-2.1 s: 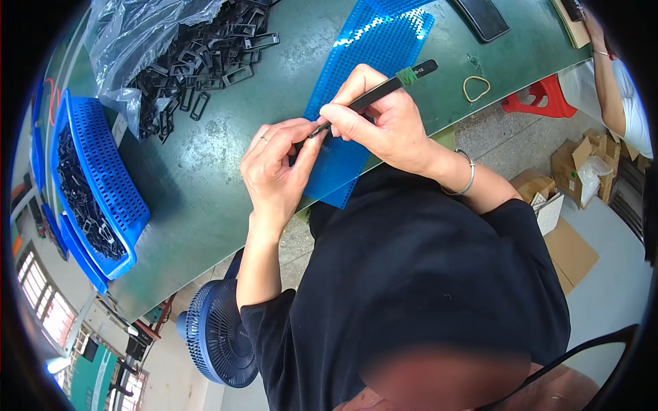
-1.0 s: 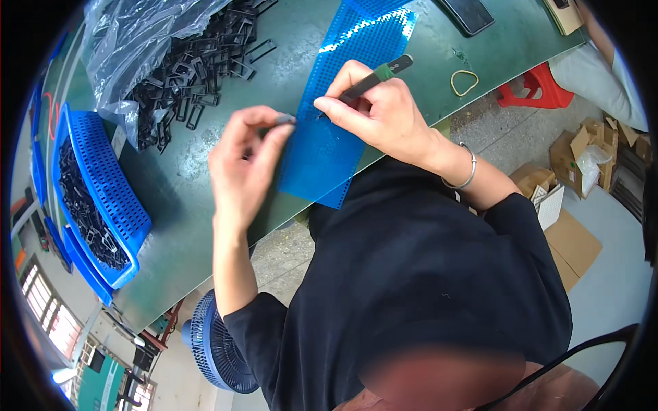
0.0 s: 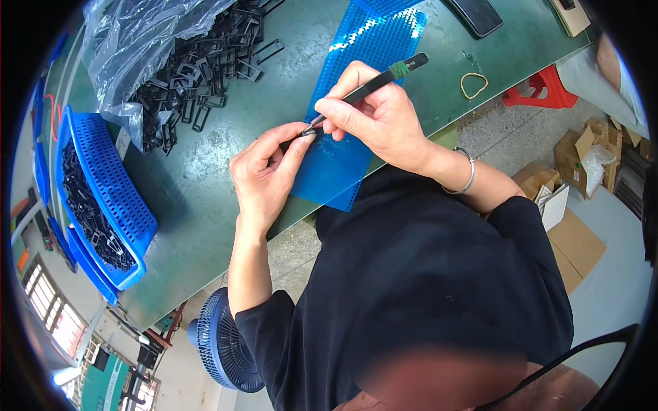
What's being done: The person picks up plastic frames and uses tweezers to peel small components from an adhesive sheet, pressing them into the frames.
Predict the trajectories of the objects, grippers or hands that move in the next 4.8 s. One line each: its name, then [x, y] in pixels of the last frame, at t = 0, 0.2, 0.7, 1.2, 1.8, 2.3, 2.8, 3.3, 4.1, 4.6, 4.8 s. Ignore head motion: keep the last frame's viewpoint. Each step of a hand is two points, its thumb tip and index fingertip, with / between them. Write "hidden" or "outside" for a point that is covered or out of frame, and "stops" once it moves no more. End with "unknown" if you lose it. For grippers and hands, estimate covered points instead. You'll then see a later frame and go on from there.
black tweezers with green band: [367, 88] [366, 89] [365, 95] [367, 96] [369, 98] [372, 96] [377, 92] [367, 89] [366, 90] [383, 70] [373, 86]
black plastic frame: hidden hidden hidden hidden hidden hidden hidden [286, 140] [251, 136] [271, 141] [285, 141]
left hand: [304, 138]/[300, 126] [304, 139]/[300, 125] [301, 139]/[298, 125] [301, 138]/[299, 126] [303, 139]/[300, 125] [299, 139]/[297, 126] [211, 118]/[213, 97] [302, 135]/[304, 122] [270, 130]/[266, 118] [291, 134]/[284, 123] [298, 134]/[296, 120]

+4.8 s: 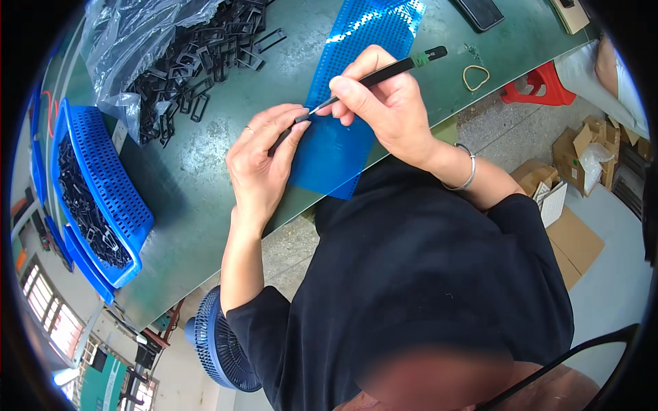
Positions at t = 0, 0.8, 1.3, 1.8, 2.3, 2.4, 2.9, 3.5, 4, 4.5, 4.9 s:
black tweezers with green band: [378, 76] [359, 80] [373, 79] [389, 74] [384, 80] [382, 80] [376, 80] [377, 83] [378, 86] [416, 78] [388, 75]
black plastic frame: [287, 133] [282, 137] [213, 170] hidden hidden hidden hidden hidden hidden hidden hidden
black plastic frame: hidden hidden hidden [189, 101] [289, 134] [289, 134] [290, 140] [289, 140] [214, 175] hidden hidden
black plastic frame: [199, 108] [199, 108] [199, 108] [199, 108] [199, 108] [199, 108] [199, 108] [199, 108] [199, 108] [222, 98] [286, 124]
left hand: [300, 125]/[299, 111] [297, 129]/[296, 113] [198, 135]/[221, 145] [199, 106]/[193, 100] [306, 128]/[305, 117] [306, 128]/[305, 117] [308, 133]/[306, 121] [308, 133]/[304, 121] [193, 134]/[214, 146] [221, 105]/[216, 95] [306, 115]/[309, 102]
right hand: [338, 86]/[344, 84] [311, 100]/[323, 100] [338, 88]/[344, 91] [339, 94]/[347, 93] [343, 100]/[360, 93] [342, 100]/[360, 94] [331, 98]/[342, 99] unknown

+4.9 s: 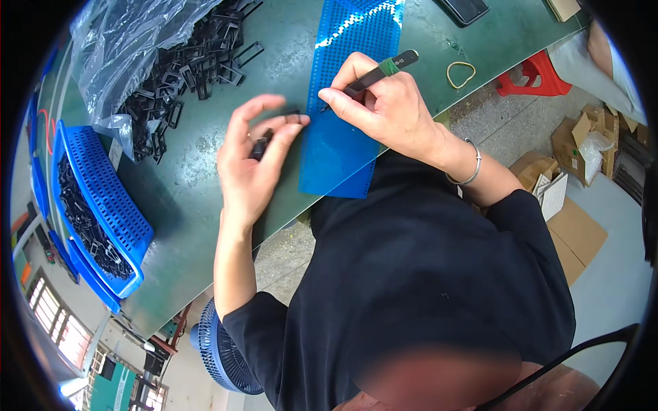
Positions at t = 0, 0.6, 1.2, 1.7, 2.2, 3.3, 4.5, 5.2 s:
black tweezers with green band: [369, 78] [362, 77] [357, 82] [362, 87] [375, 76] [358, 71] [361, 78] [348, 85]
black plastic frame: [269, 136] [281, 138] [279, 139] [280, 141] [255, 138] hidden hidden hidden
black plastic frame: hidden hidden hidden hidden hidden [250, 89] [279, 134] hidden
left hand: [289, 124]/[292, 111] [298, 129]/[296, 116] [298, 131]/[294, 120] [298, 133]/[296, 120] [269, 133]/[275, 119] [259, 83]/[252, 75] [298, 125]/[294, 111] [192, 98]/[210, 108]
right hand: [329, 99]/[346, 93] [317, 94]/[327, 95] [311, 103]/[321, 103] [317, 102]/[326, 102] [332, 88]/[340, 90] [320, 93]/[335, 87] [313, 98]/[324, 97] [302, 106]/[309, 105]

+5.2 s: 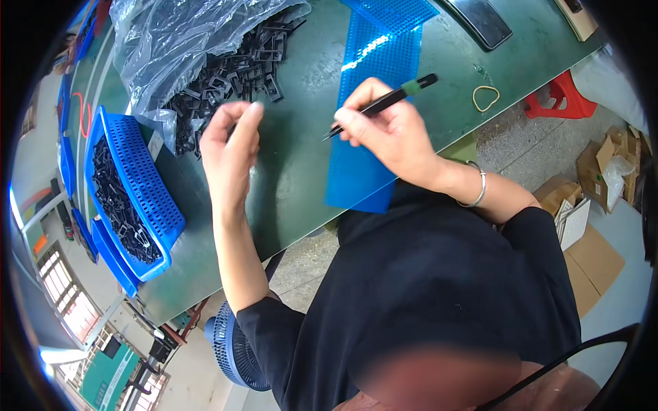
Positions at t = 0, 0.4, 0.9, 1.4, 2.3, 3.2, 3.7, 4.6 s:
black tweezers with green band: [381, 104] [395, 112] [374, 121] [382, 109] [377, 114] [375, 116] [385, 110] [374, 107]
blue adhesive sheet: [372, 114] [353, 119] stops
black plastic frame: hidden [259, 98] [312, 126] [305, 157] [312, 161] [312, 162] [238, 158] hidden
black plastic frame: hidden hidden [279, 84] [279, 84] [279, 84] [279, 84] [279, 84] [300, 155]
left hand: [237, 104]/[253, 114] [279, 89]/[262, 90] [316, 123]/[311, 114] [319, 150]/[313, 141] [329, 153]/[318, 147] [329, 153]/[318, 149] [215, 126]/[237, 126] [316, 148]/[316, 135]
right hand: [339, 120]/[346, 120] [346, 124]/[353, 119] [342, 122]/[335, 108] [343, 129]/[358, 123] [338, 129]/[351, 129] [335, 135]/[347, 133] [347, 121]/[355, 122] [341, 128]/[355, 118]

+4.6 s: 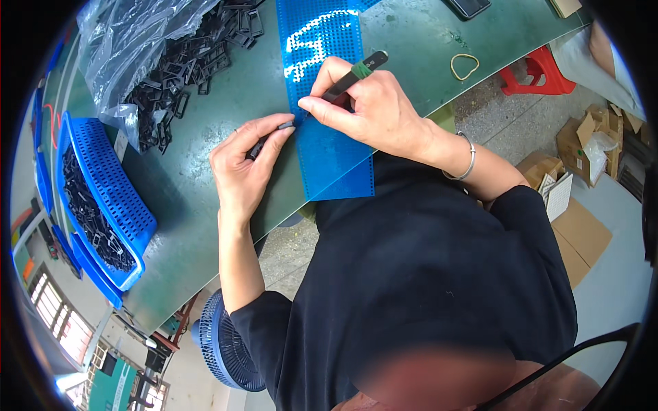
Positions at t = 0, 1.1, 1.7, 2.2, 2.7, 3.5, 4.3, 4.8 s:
black tweezers with green band: [344, 82] [344, 83] [348, 86] [357, 80] [407, 81] [355, 86] [358, 81] [358, 81]
black plastic frame: [267, 139] [269, 142] [268, 143] [190, 159] hidden hidden hidden hidden
left hand: [285, 131]/[284, 117] [289, 134]/[288, 121] [287, 135]/[286, 122] [181, 127]/[200, 116] [217, 85]/[220, 67] [287, 129]/[291, 115] stops
right hand: [310, 106]/[325, 95] [299, 104]/[312, 104] [301, 106]/[314, 105] [323, 89]/[332, 91] [352, 91]/[364, 89] [318, 108]/[331, 100] [311, 99]/[324, 101] [311, 102]/[321, 102]

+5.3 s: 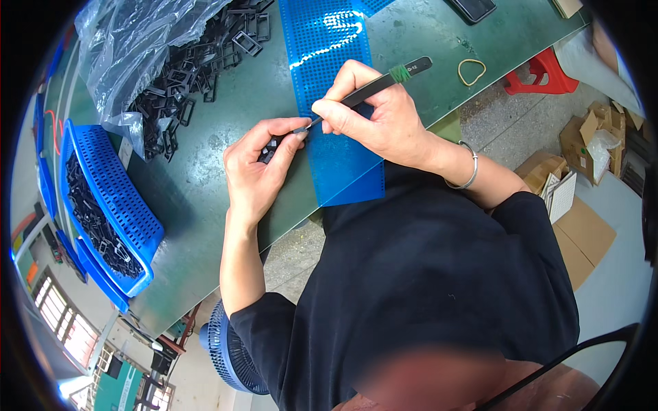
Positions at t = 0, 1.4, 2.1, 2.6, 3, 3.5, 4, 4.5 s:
black tweezers with green band: [368, 90] [379, 92] [377, 85] [368, 91] [368, 82] [363, 84] [364, 88] [378, 80]
black plastic frame: hidden [285, 136] [286, 138] [286, 138] [287, 140] [288, 141] [288, 140] [198, 143]
left hand: [296, 136]/[301, 122] [302, 132]/[299, 121] [306, 135]/[302, 124] [306, 136]/[304, 125] [306, 136]/[302, 124] [306, 137]/[302, 127] [306, 136]/[302, 126] [194, 107]/[214, 95]
right hand: [321, 110]/[331, 110] [336, 113]/[353, 103] [331, 111]/[347, 105] [330, 112]/[346, 103] [324, 97]/[335, 98] [318, 107]/[331, 107] [318, 109]/[330, 108] [341, 85]/[349, 91]

